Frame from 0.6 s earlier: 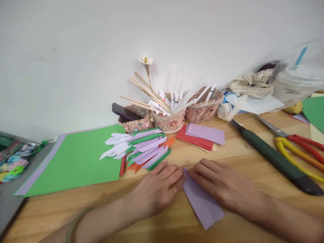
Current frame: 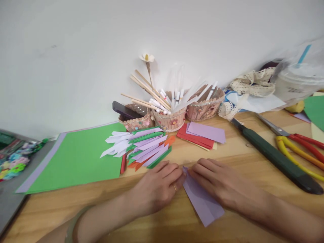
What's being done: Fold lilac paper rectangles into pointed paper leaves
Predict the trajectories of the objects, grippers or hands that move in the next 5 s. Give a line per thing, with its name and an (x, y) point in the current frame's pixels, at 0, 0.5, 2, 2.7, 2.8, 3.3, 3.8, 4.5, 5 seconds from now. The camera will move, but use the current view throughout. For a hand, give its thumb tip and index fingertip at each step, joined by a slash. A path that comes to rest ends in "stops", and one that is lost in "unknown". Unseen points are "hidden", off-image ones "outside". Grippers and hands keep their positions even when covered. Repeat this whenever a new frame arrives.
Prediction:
lilac paper rectangle with folded corners: (201, 196) (202, 196) (201, 197) (191, 168) (191, 168) (190, 167) stops
left hand: (183, 181)/(184, 178) (184, 183)/(188, 178) (173, 184)/(187, 177) (180, 190)/(186, 185) (181, 191)/(187, 185) (184, 191)/(186, 190) (185, 191)/(185, 190) (184, 190)/(185, 191) (188, 189)/(185, 191)
right hand: (198, 179)/(189, 176) (198, 180)/(192, 178) (222, 184)/(220, 192) (200, 181)/(199, 187) (200, 181)/(199, 186) (198, 176)/(197, 182) (197, 176)/(193, 182) (194, 174)/(194, 180) (194, 174)/(194, 178)

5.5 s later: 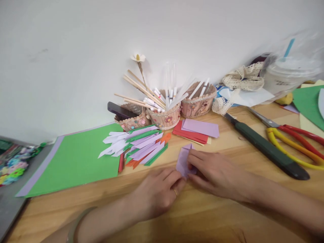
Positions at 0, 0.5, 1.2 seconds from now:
lilac paper rectangle with folded corners: (185, 161) (186, 162) (194, 186)
left hand: (182, 184)/(182, 185) (181, 182)/(180, 183) (175, 179)/(180, 174)
right hand: (191, 172)/(188, 171) (201, 168)/(198, 174) (193, 165)/(195, 171)

